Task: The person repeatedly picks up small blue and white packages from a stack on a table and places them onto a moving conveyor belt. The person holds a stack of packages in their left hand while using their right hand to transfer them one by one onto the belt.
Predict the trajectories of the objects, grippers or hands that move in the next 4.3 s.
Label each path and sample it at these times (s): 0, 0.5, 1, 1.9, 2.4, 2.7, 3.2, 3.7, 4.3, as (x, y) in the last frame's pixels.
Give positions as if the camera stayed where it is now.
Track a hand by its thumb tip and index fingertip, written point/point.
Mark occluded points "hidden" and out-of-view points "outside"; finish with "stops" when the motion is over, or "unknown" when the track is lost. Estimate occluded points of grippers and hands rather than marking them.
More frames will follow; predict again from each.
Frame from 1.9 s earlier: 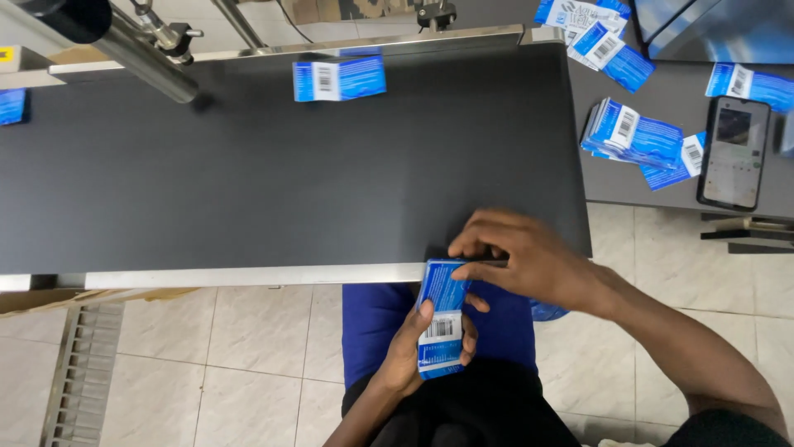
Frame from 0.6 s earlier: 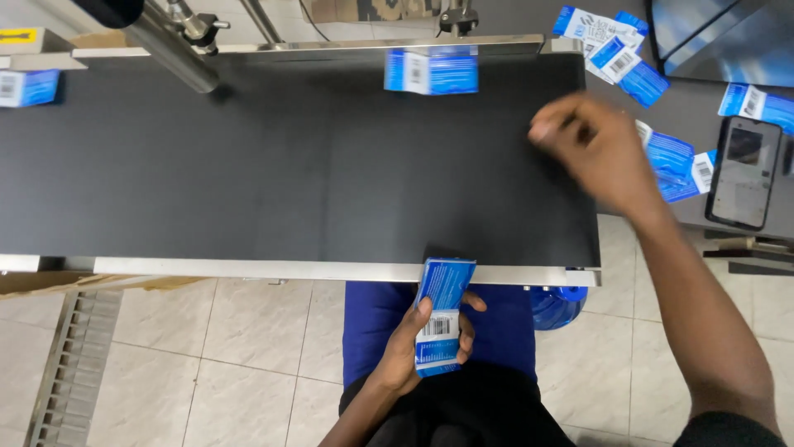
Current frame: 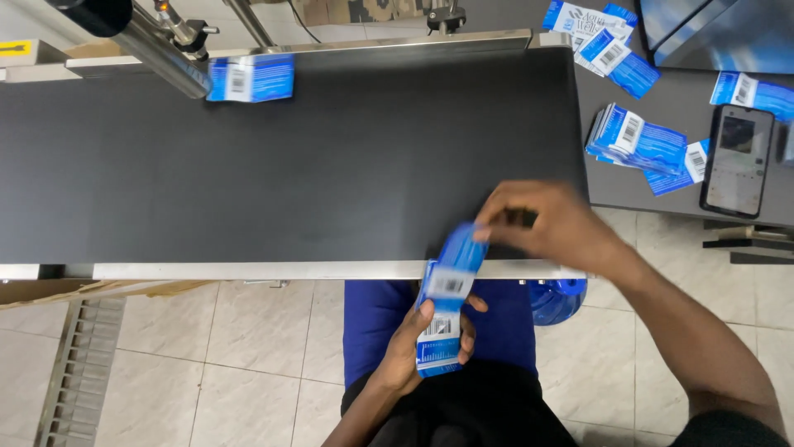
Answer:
blue and white packet: (455, 272) (494, 68) (360, 71) (360, 71) (360, 71) hidden hidden hidden hidden
blue and white packet: hidden hidden (459, 312) (487, 70) (333, 79) (333, 79) (333, 79) (333, 79) hidden
blue and white packet: hidden hidden hidden hidden (437, 314) (450, 260) (503, 66) (354, 75) (354, 75)
blue and white packet: hidden hidden hidden hidden hidden hidden hidden (449, 315) (503, 84)
left hand: (432, 303)/(471, 290) (424, 295)/(463, 284) (436, 297)/(486, 302) (410, 294)/(463, 295) (421, 297)/(473, 300) (420, 301)/(466, 289) (419, 294)/(466, 290) (428, 296)/(488, 306) (414, 296)/(459, 283)
right hand: (476, 238)/(480, 230) (547, 52)/(565, 38) (476, 276)/(468, 260) (536, 84)/(558, 60) (449, 272)/(453, 264) (474, 221)/(475, 215) (542, 57)/(562, 44) (464, 274)/(460, 265) (535, 71)/(550, 64)

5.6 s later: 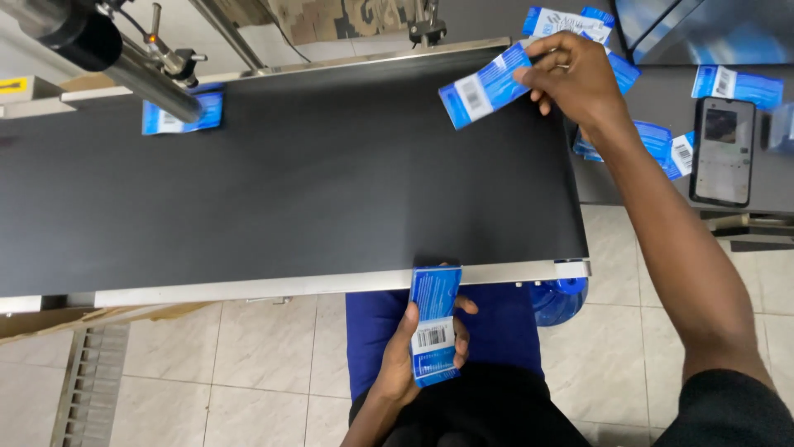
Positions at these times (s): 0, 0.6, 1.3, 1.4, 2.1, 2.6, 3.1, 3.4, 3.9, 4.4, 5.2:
blue and white packet: (486, 87) (139, 118) (139, 118) (139, 118) hidden hidden hidden hidden hidden hidden hidden
blue and white packet: hidden (444, 321) (491, 72) (471, 76) (471, 76) (471, 76) (471, 76) hidden hidden hidden hidden
blue and white packet: hidden hidden hidden hidden (444, 303) (471, 80) (471, 80) (471, 80) (471, 80) (471, 80) hidden
blue and white packet: hidden hidden hidden hidden hidden (421, 306) (426, 300) (406, 307) (465, 120) (491, 316) (405, 329)
left hand: (413, 303)/(450, 269) (427, 304)/(482, 310) (411, 304)/(448, 269) (407, 302)/(443, 267) (423, 306)/(473, 304) (414, 299)/(452, 287) (434, 304)/(475, 296) (423, 307)/(465, 295) (417, 299)/(453, 274) (410, 296)/(460, 290) (414, 306)/(464, 324)
right hand: (515, 77)/(526, 63) (456, 287)/(455, 274) (528, 64)/(540, 60) (532, 79)/(543, 78) (462, 261)/(469, 259) (526, 76)/(536, 68) (462, 279)/(460, 270) (454, 279)/(461, 276) (511, 103)/(507, 97) (509, 262)/(493, 261) (498, 297)/(478, 304)

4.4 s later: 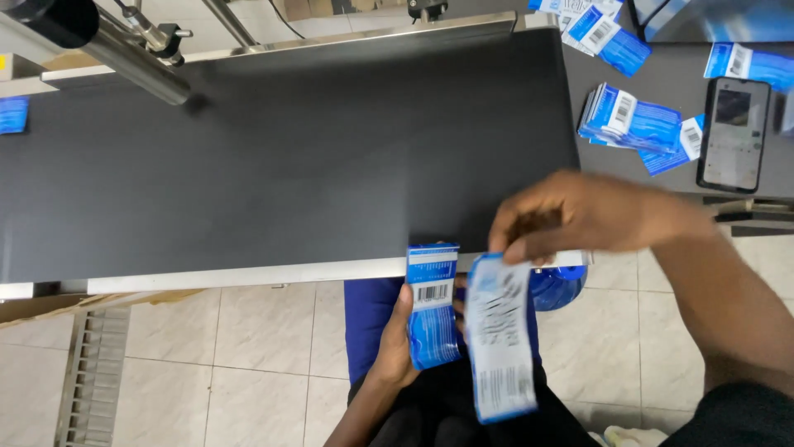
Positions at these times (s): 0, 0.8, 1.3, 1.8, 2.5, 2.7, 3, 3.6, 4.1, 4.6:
stack of blue and white packets: (433, 307) (424, 305) (428, 311) (416, 309) (420, 312) (424, 317) (412, 312) (449, 313) (470, 316) (462, 291)
blue and white packet: (501, 338) (402, 346) (456, 210) (480, 44) (413, 155) (438, 95) (447, 58) (273, 72) stops
blue and white packet: hidden hidden hidden hidden hidden hidden hidden (472, 367) (613, 220) (586, 19)
left hand: (408, 287)/(460, 280) (412, 297)/(464, 314) (401, 291)/(464, 295) (388, 286)/(443, 282) (391, 290)/(452, 289) (396, 294)/(457, 295) (385, 291)/(440, 284) (423, 287)/(482, 301) (453, 284)/(510, 301) (440, 260)/(497, 268)
right hand: (511, 253)/(494, 251) (499, 289)/(479, 297) (501, 168)/(499, 160) (525, 30)/(529, 26) (459, 153)/(441, 150) (482, 78)/(466, 87) (504, 46)/(471, 50) (470, 287)/(459, 258) (542, 200)/(544, 191) (569, 44)/(585, 3)

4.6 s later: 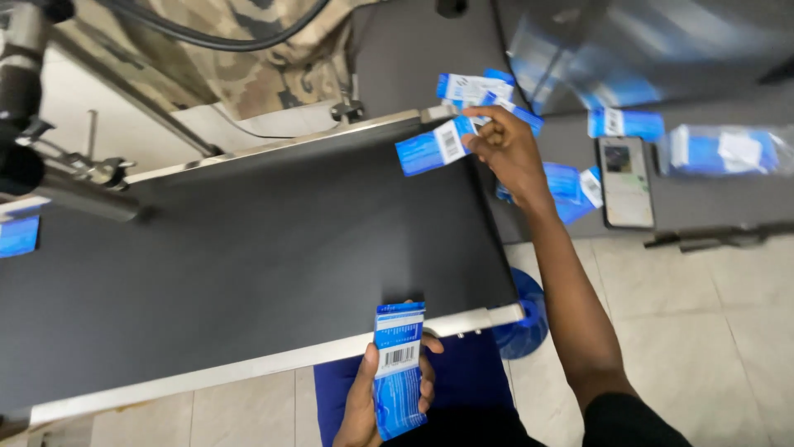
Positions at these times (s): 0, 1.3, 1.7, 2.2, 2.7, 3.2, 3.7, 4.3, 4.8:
stack of blue and white packets: (399, 370) (368, 345) (390, 363) (381, 372) (373, 368) (378, 342) (385, 341) (378, 348) (370, 359)
blue and white packet: (435, 147) outside outside outside hidden hidden hidden hidden hidden
blue and white packet: hidden hidden (385, 364) (399, 295) (409, 136) (277, 162) (277, 162) (277, 162) hidden
blue and white packet: hidden hidden hidden hidden hidden hidden (356, 323) (374, 216) (130, 175)
left hand: (373, 344)/(432, 341) (343, 314)/(412, 327) (369, 334)/(430, 341) (362, 343)/(424, 349) (351, 339)/(413, 338) (357, 317)/(414, 319) (367, 314)/(422, 322) (358, 322)/(417, 327) (347, 335)/(408, 332)
right hand: (463, 137)/(468, 106) (396, 284)/(401, 282) (407, 307)/(414, 307) (430, 250)/(424, 249) (446, 125)/(450, 108) (391, 302)/(387, 281) (397, 300)/(404, 287) (437, 203)/(439, 191) (481, 127)/(490, 114)

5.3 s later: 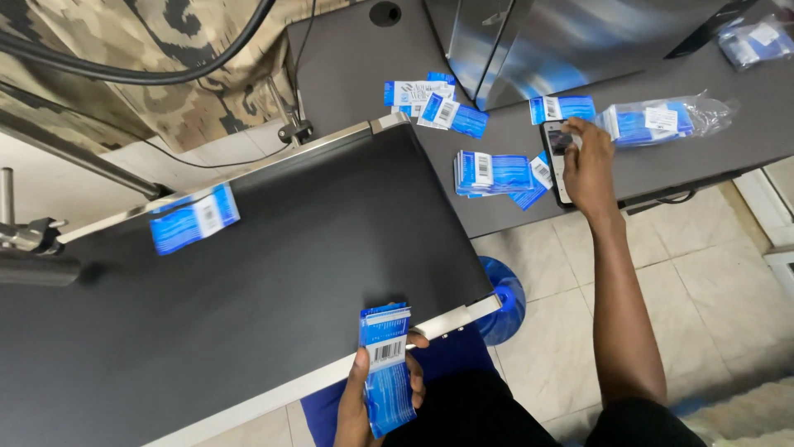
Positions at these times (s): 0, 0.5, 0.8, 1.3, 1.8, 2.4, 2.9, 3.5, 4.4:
stack of blue and white packets: (387, 369) (385, 360) (387, 358) (396, 371) (389, 383) (370, 396) (363, 386) (377, 377) (361, 372)
blue and white packet: hidden hidden hidden (397, 367) (391, 373) (370, 160) (300, 183) stops
blue and white packet: hidden hidden hidden hidden hidden hidden hidden (379, 347) (318, 173)
left hand: (363, 346)/(412, 334) (364, 338)/(418, 333) (365, 336)/(418, 331) (376, 348)/(432, 346) (367, 358)/(424, 354) (344, 376)/(402, 361) (336, 366)/(395, 349) (351, 354)/(409, 341) (336, 350)/(393, 337)
right hand: (574, 148)/(569, 122) (578, 141)/(567, 119) (589, 143)/(574, 120) (414, 331)/(403, 308) (404, 325)/(403, 321) (398, 148)/(401, 126) (372, 217)/(369, 201) (389, 306)/(386, 300) (380, 173)/(387, 149)

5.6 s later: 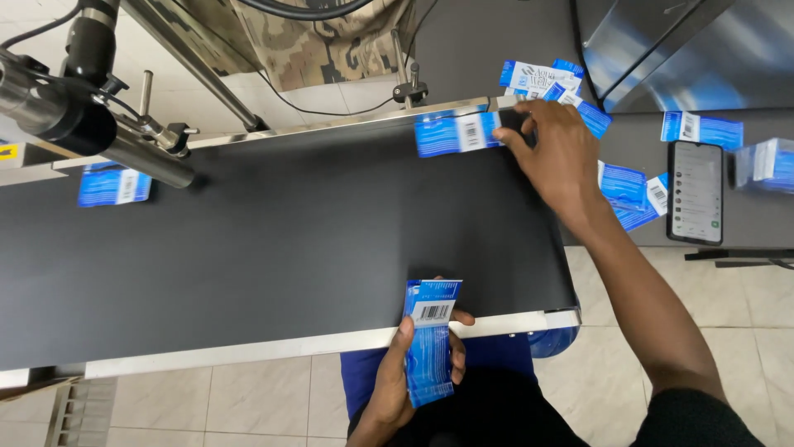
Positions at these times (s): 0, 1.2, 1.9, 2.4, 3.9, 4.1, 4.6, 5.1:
stack of blue and white packets: (431, 343) (434, 359) (434, 362) (428, 351) (429, 341) stops
blue and white packet: (458, 134) (138, 191) (138, 191) hidden hidden hidden hidden hidden
blue and white packet: hidden (457, 134) (264, 170) (264, 170) hidden hidden hidden hidden
blue and white packet: hidden hidden (441, 348) (475, 136) (70, 198) (70, 198) hidden hidden
blue and white packet: hidden hidden hidden hidden (456, 137) (400, 144) stops
blue and white packet: hidden hidden hidden hidden (432, 321) (430, 318) (447, 286) (475, 129)
left hand: (409, 316)/(440, 281) (415, 333)/(447, 294) (413, 334)/(470, 327) (409, 326)/(467, 329) (408, 318)/(459, 313) (408, 315)/(463, 315) (415, 316)/(472, 319) (413, 317)/(466, 317)
right hand: (497, 135)/(517, 111) (496, 137)/(515, 107) (462, 283)/(459, 270) (508, 126)/(524, 100) (499, 131)/(512, 110) (474, 193)/(476, 179) (462, 249)/(465, 239) (507, 125)/(518, 89)

